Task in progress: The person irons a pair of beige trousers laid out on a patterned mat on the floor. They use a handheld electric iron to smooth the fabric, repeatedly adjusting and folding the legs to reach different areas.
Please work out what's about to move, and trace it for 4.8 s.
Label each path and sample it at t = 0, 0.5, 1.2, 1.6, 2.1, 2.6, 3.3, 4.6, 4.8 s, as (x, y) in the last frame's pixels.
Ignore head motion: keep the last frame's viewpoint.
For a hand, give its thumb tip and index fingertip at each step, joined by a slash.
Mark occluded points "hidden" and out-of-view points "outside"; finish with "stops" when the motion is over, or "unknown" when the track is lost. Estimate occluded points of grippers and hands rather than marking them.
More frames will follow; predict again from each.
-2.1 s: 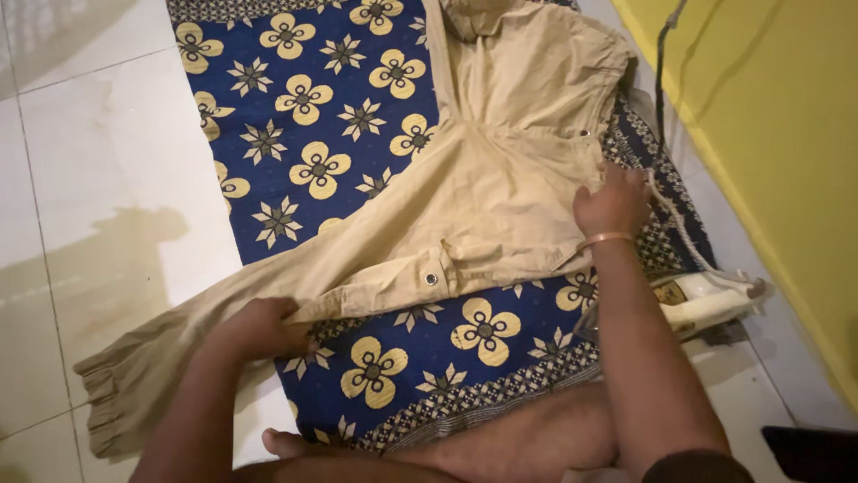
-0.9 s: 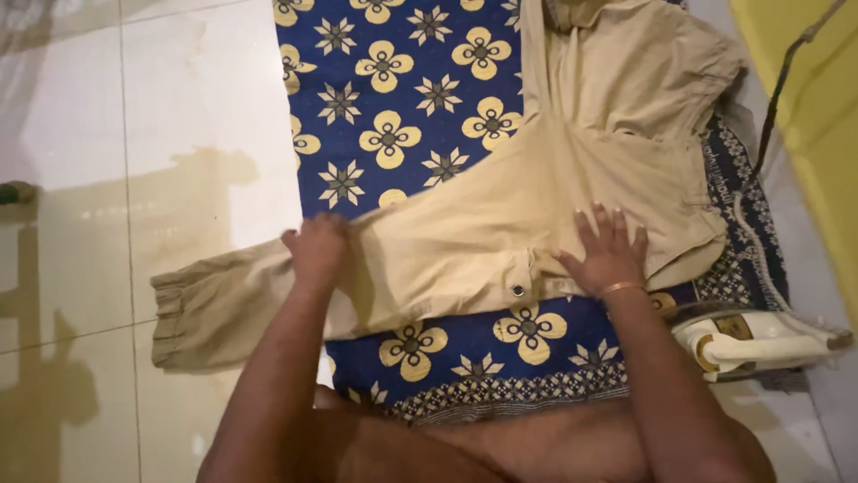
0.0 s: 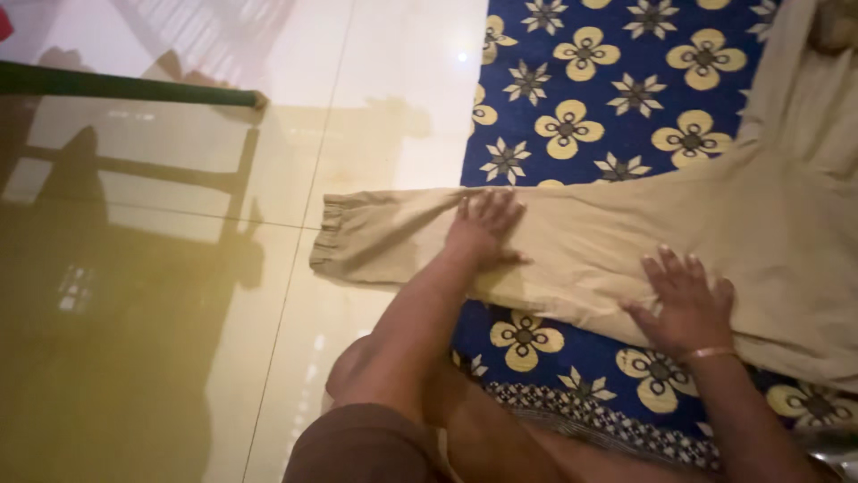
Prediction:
beige trousers: (697, 241) (695, 240) (686, 231) (685, 229) (696, 226) (683, 220) (669, 230) (698, 236) (693, 230)
left hand: (528, 262)/(520, 199) (371, 212)/(372, 198) (349, 183)/(347, 179) (341, 182)/(312, 180) (333, 169)/(311, 161) (354, 157)/(327, 140) (450, 203)/(434, 167) (552, 240)/(533, 193) (501, 203)/(460, 170)
right hand: (624, 305)/(648, 257) (631, 311)/(655, 264) (639, 304)/(663, 265) (638, 305)/(660, 262) (642, 302)/(666, 263) (637, 298)/(659, 254) (634, 294)/(656, 254) (596, 290)/(605, 247) (602, 290)/(615, 246)

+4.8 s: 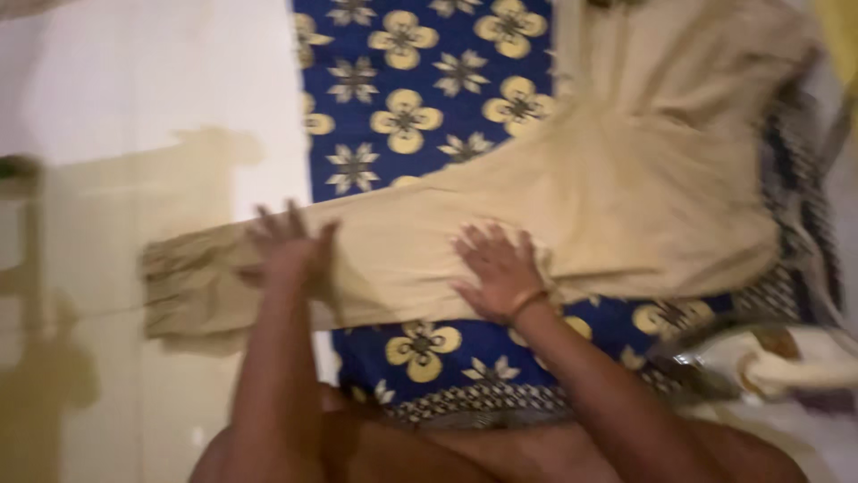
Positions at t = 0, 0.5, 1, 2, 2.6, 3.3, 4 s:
left hand: (343, 225)/(290, 201) (470, 266)/(445, 215) (472, 266)/(447, 219) (472, 264)/(448, 218) (473, 263)/(449, 218) (471, 264)/(448, 219) (507, 313)/(510, 303)
right hand: (456, 286)/(457, 240) (528, 242)/(542, 205) (641, 214)/(700, 202) (717, 197)/(754, 178) (748, 234)/(755, 222) (791, 245)/(770, 220) (647, 275)/(643, 280)

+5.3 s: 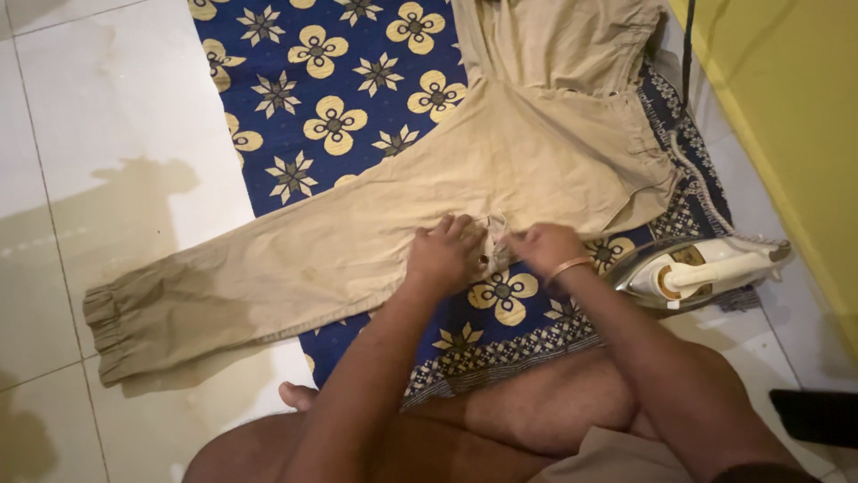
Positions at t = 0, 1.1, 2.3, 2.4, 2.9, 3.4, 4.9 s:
left hand: (479, 264)/(481, 229) (471, 256)/(472, 251) (489, 265)/(479, 244) (487, 255)/(480, 228) (484, 264)/(487, 244) (477, 255)/(486, 239) (471, 249)/(474, 215)
right hand: (513, 239)/(531, 246) (502, 246)/(512, 242) (505, 306)/(513, 305) (505, 307)/(520, 304) (503, 272)/(513, 266) (509, 263)/(516, 254) (488, 283)/(491, 279)

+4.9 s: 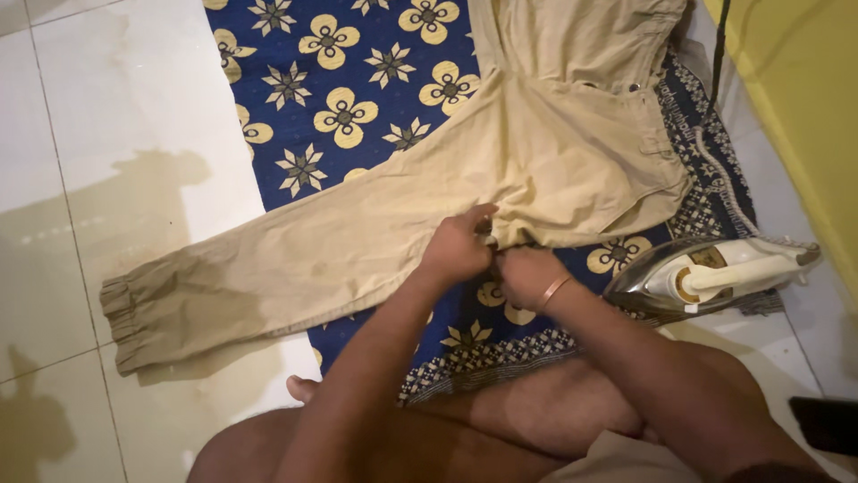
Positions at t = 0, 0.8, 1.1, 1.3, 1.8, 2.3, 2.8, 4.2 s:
left hand: (486, 243)/(491, 209) (501, 259)/(504, 223) (504, 280)/(515, 245) (494, 275)/(508, 246) (502, 278)/(511, 253) (525, 287)/(527, 237) (528, 294)/(533, 247) (528, 296)/(544, 264)
right hand: (502, 279)/(505, 274) (533, 273)/(519, 248) (593, 252)/(592, 193) (618, 216)/(628, 182) (645, 205)/(663, 192) (533, 229)/(558, 182) (604, 183)/(637, 142) (718, 241)/(728, 254)

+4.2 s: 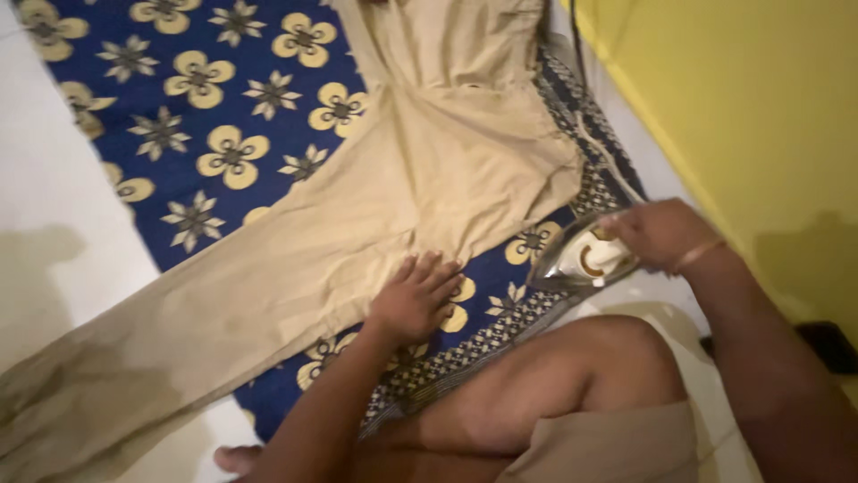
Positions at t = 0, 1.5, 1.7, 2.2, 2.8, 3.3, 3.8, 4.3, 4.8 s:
white electric iron: (601, 254) (458, 208) (454, 212) (459, 206) (469, 193) (511, 197) (509, 192) (509, 195) (499, 177)
left hand: (449, 309)/(459, 274) (353, 300)/(332, 261) (325, 318)/(303, 303) (327, 287)/(270, 244) (341, 303)/(271, 246) stops
right hand: (600, 223)/(614, 231) (416, 204)/(456, 182) (418, 215)/(452, 180) (420, 203)/(458, 177) (426, 186)/(468, 166) (479, 204)/(504, 172) (476, 188)/(502, 187) (478, 172)/(496, 178) (473, 116)/(499, 141)

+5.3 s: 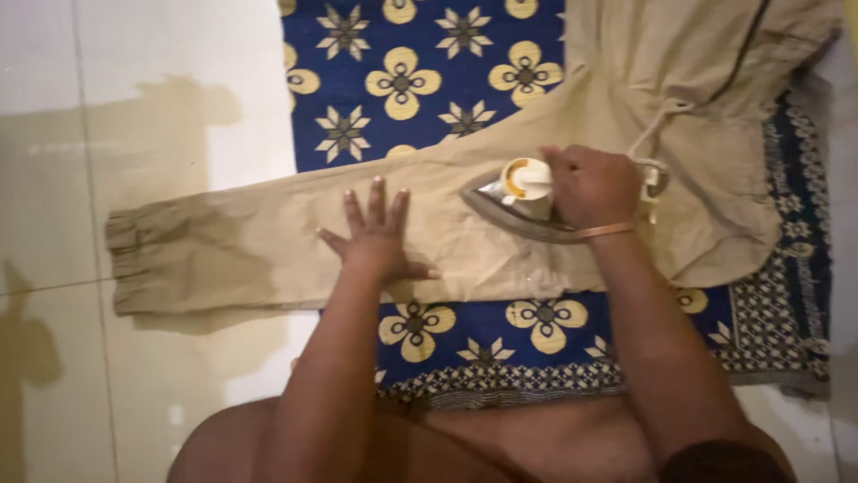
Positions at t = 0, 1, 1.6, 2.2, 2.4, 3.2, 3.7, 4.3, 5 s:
beige trousers: (523, 174) (523, 174) (523, 174) (523, 174) (523, 174) (512, 205) (491, 202) (489, 208) (487, 216)
white electric iron: (547, 196) (540, 191) (517, 218) (495, 191) (492, 189) (483, 197) (466, 218) (461, 198) (446, 199)
left hand: (437, 280)/(404, 188) (425, 245)/(397, 189) (351, 256)/(295, 183) (320, 261)/(283, 187) (303, 234)/(278, 187) (252, 216)/(240, 202) (173, 220)/(139, 218) (129, 209)/(127, 218) (136, 223)/(82, 215)
right hand: (547, 152)/(560, 170) (540, 132)/(560, 161) (518, 194)/(532, 199) (494, 129)/(514, 166) (493, 123)/(517, 162) (480, 131)/(507, 166) (440, 201)/(477, 192) (438, 155)/(483, 175) (430, 142)/(472, 165)

